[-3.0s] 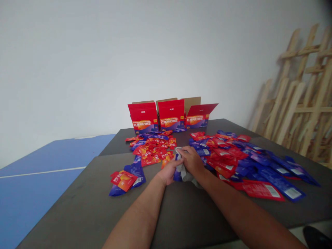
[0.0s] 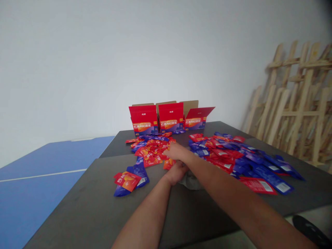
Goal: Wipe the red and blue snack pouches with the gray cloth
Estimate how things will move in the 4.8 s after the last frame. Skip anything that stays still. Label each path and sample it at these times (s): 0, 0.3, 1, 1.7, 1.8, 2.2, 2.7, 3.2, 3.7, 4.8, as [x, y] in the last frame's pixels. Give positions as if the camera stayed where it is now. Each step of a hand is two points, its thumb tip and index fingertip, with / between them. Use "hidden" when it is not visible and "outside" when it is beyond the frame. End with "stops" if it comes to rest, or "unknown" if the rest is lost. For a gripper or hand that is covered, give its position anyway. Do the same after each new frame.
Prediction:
gray cloth: [191, 182] [191, 182] [190, 180] [188, 184] [188, 184] [191, 181] [195, 167] [191, 168] [194, 159] [195, 160]
red snack pouch: hidden [183, 149] [168, 157] [172, 159] [174, 161] [178, 165] [176, 163] [174, 161] [176, 161] [176, 167]
right hand: [165, 152]/[169, 149] [181, 155]/[183, 145] [184, 167]/[183, 162] [179, 169]/[178, 168] [180, 167]/[178, 166] [184, 160]/[184, 159] [196, 149]/[195, 146] [189, 165]/[189, 150] [198, 148]/[195, 141] [198, 143]/[197, 146]

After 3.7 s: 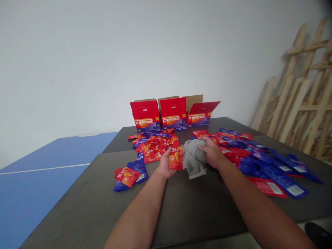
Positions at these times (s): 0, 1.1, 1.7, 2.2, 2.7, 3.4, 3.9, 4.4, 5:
gray cloth: [194, 157] [196, 158] [199, 157] [203, 157] [206, 164] [183, 169] [177, 169] [176, 169] [181, 159]
red snack pouch: [176, 158] [176, 164] [175, 163] [177, 165] [174, 163] [169, 158] [170, 156] [171, 155] [173, 165]
left hand: [172, 147]/[182, 147] [176, 151]/[181, 149] [174, 150]/[178, 147] [178, 152]/[183, 150] [173, 149]/[179, 147] [164, 147]/[172, 147] [164, 145]/[170, 143] [166, 145]/[172, 143] [174, 154]/[181, 146]
right hand: [199, 145]/[197, 138] [200, 140]/[198, 143] [205, 140]/[201, 138] [211, 140]/[200, 141] [197, 152]/[193, 151] [184, 173]/[176, 165] [181, 177]/[171, 169] [181, 176]/[171, 167] [183, 165]/[176, 154]

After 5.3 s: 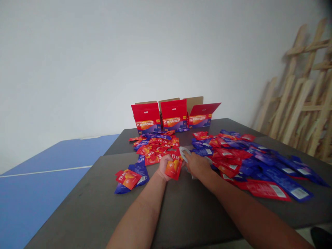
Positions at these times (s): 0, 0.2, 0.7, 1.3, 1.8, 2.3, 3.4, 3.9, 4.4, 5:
gray cloth: [185, 156] [187, 158] [175, 166] [183, 154] [187, 154] [186, 160] [188, 154] [179, 166] [185, 154] [175, 170]
red snack pouch: [174, 167] [174, 164] [172, 163] [175, 170] [172, 162] [171, 157] [179, 161] [172, 157] [178, 162] [172, 156]
left hand: [173, 161]/[182, 151] [172, 158]/[179, 152] [166, 149]/[177, 154] [178, 160]/[181, 157] [167, 150]/[175, 151] [169, 150]/[174, 149] [180, 157]/[183, 152] [169, 149]/[179, 151] [176, 152]/[182, 153] [167, 148]/[178, 152]
right hand: [187, 162]/[183, 152] [187, 163]/[184, 151] [181, 173]/[172, 167] [186, 161]/[181, 153] [189, 160]/[185, 149] [187, 164]/[183, 156] [190, 160]/[185, 152] [185, 170]/[178, 165] [187, 159]/[181, 152] [181, 173]/[173, 169]

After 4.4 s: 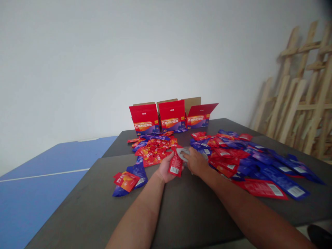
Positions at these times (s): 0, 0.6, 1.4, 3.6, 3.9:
gray cloth: [184, 155] [174, 171] [184, 151] [196, 175] [196, 175]
red snack pouch: [176, 163] [170, 157] [178, 166] hidden hidden
left hand: [174, 153]/[181, 154] [166, 149]/[177, 152] [181, 160]/[183, 156] [192, 168]/[195, 161] [192, 168]/[193, 161]
right hand: [186, 160]/[180, 153] [179, 174]/[172, 170] [186, 160]/[182, 150] [167, 165]/[171, 159] [168, 162]/[168, 148]

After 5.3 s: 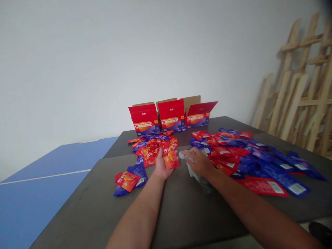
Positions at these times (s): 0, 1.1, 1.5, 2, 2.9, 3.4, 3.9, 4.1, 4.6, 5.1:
gray cloth: [196, 174] [197, 171] [191, 182] [187, 181] [187, 178] [184, 175] [183, 181] [183, 180] [183, 170] [184, 180]
red snack pouch: [170, 158] [176, 162] [175, 163] [174, 164] [174, 164] [169, 157] [170, 165] [172, 165] [165, 155] [170, 158]
left hand: [162, 149]/[173, 148] [175, 152]/[183, 152] [175, 151]/[184, 154] [175, 151]/[182, 154] [176, 152]/[184, 157] [165, 148]/[174, 151] [174, 154]/[179, 156] [176, 154]/[180, 157] [165, 150]/[166, 149] [169, 150]/[174, 151]
right hand: [186, 160]/[181, 155] [189, 153]/[187, 147] [178, 167]/[173, 161] [177, 159]/[176, 155] [179, 156]/[177, 151] [177, 154]/[176, 150] [173, 160]/[169, 154] [176, 154]/[174, 149] [183, 147]/[182, 144] [175, 160]/[170, 156]

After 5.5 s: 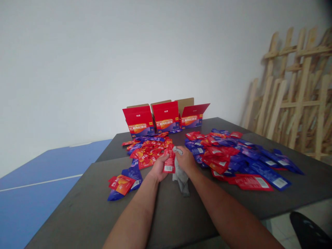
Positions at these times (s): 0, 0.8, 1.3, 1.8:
gray cloth: [181, 176] [179, 178] [179, 168] [178, 184]
left hand: [170, 155]/[173, 153] [167, 150]/[176, 153] [166, 151]/[176, 154] [162, 151]/[172, 153]
right hand: [177, 151]/[176, 147] [171, 158]/[168, 153] [178, 148]/[178, 146] [167, 166]/[162, 162]

